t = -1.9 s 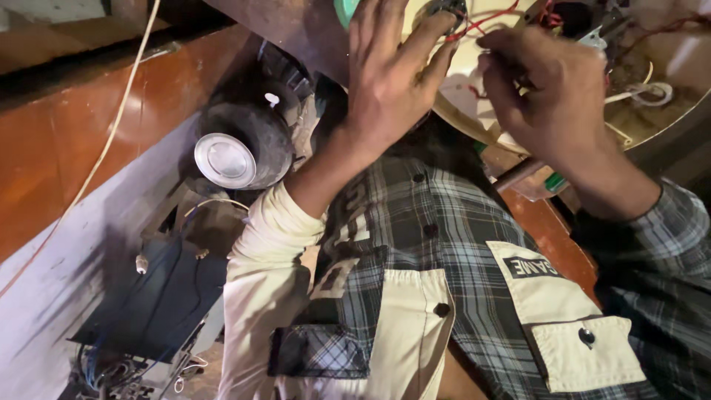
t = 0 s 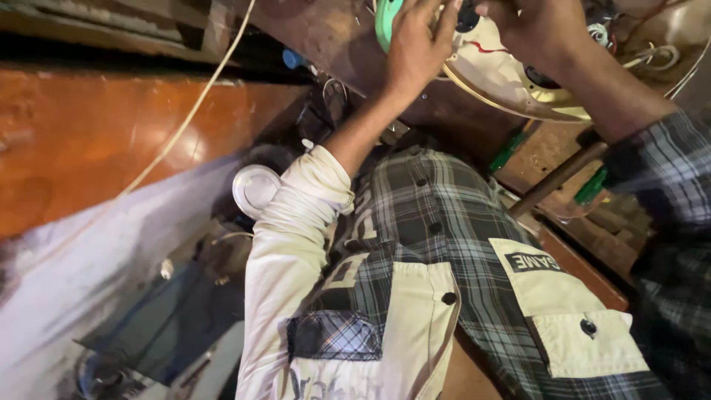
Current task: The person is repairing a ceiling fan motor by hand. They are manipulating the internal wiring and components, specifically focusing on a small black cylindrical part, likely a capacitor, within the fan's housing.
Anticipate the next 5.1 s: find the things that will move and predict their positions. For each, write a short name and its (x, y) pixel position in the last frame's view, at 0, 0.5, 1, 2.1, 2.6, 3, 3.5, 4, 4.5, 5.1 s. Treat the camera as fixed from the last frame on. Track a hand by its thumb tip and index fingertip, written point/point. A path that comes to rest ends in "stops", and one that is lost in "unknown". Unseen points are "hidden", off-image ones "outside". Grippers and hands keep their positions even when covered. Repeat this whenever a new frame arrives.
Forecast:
cream plastic motor housing: (555, 50) (546, 28) (569, 25) (532, 31) (532, 31) (532, 31) (532, 31) (532, 31) (539, 31) (530, 32)
small black cylindrical component: (467, 16) (452, 1) (461, 7) (435, 7) stops
thin loose red wire: hidden hidden hidden (664, 167) (636, 120) (627, 89) (602, 9) (575, 30) stops
left hand: outside outside outside (388, 69)/(384, 49) (377, 80)/(374, 64) (373, 76)/(370, 59) (352, 80)/(349, 66) (436, 76)/(428, 44) (454, 116)/(460, 99) (450, 123)/(458, 108)
right hand: (486, 6)/(485, 4) (459, 12)/(463, 22) (480, 8)/(478, 23) outside (675, 125)/(665, 125) (610, 92)/(655, 49) (624, 117)/(617, 105) (624, 98)/(643, 74) (479, 8)/outside (472, 142)/(474, 90)

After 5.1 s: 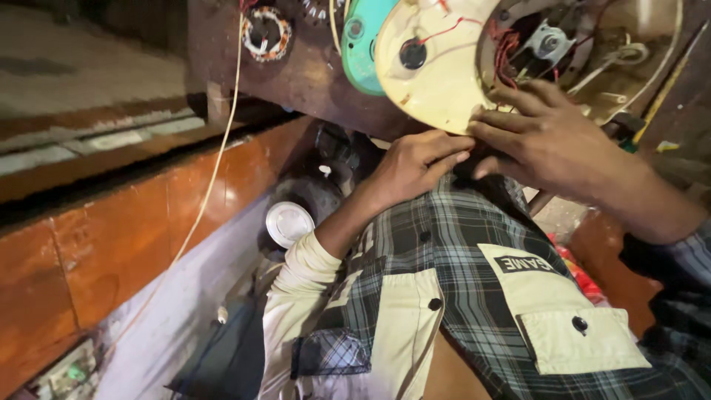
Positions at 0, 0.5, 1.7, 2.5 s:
cream plastic motor housing: (522, 58) (532, 63) (534, 82) (525, 90)
left hand: (461, 156)/(465, 139) (401, 62)/(395, 47) (393, 60)/(398, 42) (408, 60)/(399, 45)
right hand: (488, 171)/(478, 121) (441, 69)/(434, 39) (435, 54)/(437, 49) (428, 54)/(425, 45)

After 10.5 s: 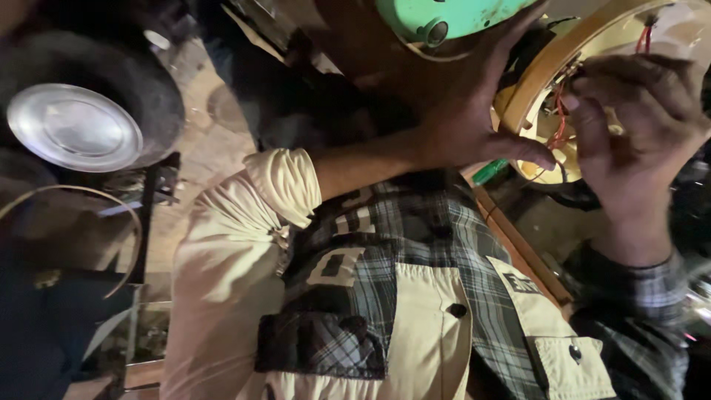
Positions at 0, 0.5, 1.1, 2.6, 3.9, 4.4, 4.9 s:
cream plastic motor housing: (594, 72) (625, 44) (617, 43) (612, 39) (680, 86) (631, 102) (668, 97)
left hand: (541, 170)/(534, 16) (548, 167)/(565, 21) (543, 167)/(563, 19) (546, 173)/(563, 30) (583, 64)/(596, 45) (581, 77)/(590, 60) (593, 74)/(617, 47)
right hand: (581, 96)/(580, 92) (560, 102)/(577, 91) (605, 89)/(621, 69) (609, 98)/(606, 88) (575, 82)/(600, 62) (572, 99)/(576, 94) (567, 88)/(592, 74)

